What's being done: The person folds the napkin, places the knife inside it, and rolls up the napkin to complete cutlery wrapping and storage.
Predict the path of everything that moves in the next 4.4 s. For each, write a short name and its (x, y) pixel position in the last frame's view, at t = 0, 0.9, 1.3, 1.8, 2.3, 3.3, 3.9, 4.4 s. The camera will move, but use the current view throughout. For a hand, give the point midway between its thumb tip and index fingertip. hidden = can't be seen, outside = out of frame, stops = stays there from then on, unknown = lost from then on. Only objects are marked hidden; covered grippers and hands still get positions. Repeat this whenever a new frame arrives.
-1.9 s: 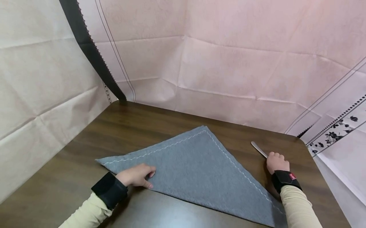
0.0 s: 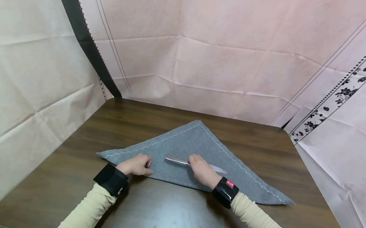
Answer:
silver table knife: (194, 165) (187, 175) stops
left hand: (149, 170) (150, 168) (127, 152) (99, 158) (126, 146) (155, 157) (148, 166) (157, 173)
right hand: (188, 164) (183, 175) (185, 176) (184, 175) (171, 165) (157, 156) (190, 160) (213, 176)

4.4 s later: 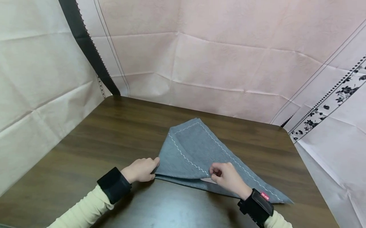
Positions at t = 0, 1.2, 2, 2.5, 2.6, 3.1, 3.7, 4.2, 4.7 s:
left hand: (155, 172) (175, 144) (192, 186) (210, 189) (210, 190) (214, 187) (245, 163) (221, 145) (171, 151)
right hand: (211, 175) (219, 195) (231, 192) (278, 208) (280, 206) (270, 175) (245, 169) (230, 184) (212, 185)

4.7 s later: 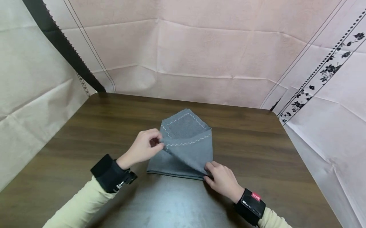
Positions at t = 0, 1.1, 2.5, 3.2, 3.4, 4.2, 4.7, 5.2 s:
left hand: (160, 145) (153, 171) (162, 173) (165, 160) (164, 157) (159, 164) (161, 163) (162, 158)
right hand: (205, 175) (201, 134) (201, 178) (201, 166) stops

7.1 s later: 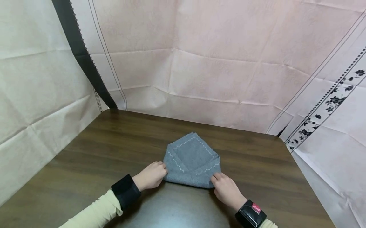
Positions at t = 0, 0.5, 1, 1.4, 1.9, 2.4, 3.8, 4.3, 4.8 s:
gray cloth napkin with white stitching: (192, 162) (192, 169) (192, 169) (192, 167) (193, 166) (193, 171) (194, 169) (194, 166) (194, 163)
left hand: (161, 176) (165, 178) (163, 173) (165, 169) (162, 175) (162, 173) (169, 172) (171, 163) (170, 164)
right hand: (214, 186) (215, 190) (217, 182) (219, 180) (219, 185) (220, 186) (217, 179) (217, 173) (217, 170)

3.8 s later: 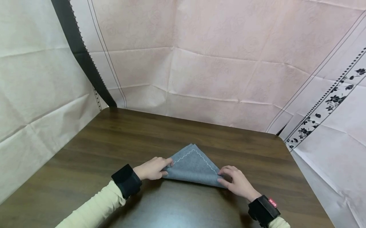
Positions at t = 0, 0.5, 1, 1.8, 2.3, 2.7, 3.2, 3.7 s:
left hand: (169, 171) (170, 162) (170, 163) (166, 165) (174, 161) (174, 162) (172, 159) unknown
right hand: (217, 178) (216, 172) (217, 169) (219, 173) (217, 163) (212, 173) (211, 164) unknown

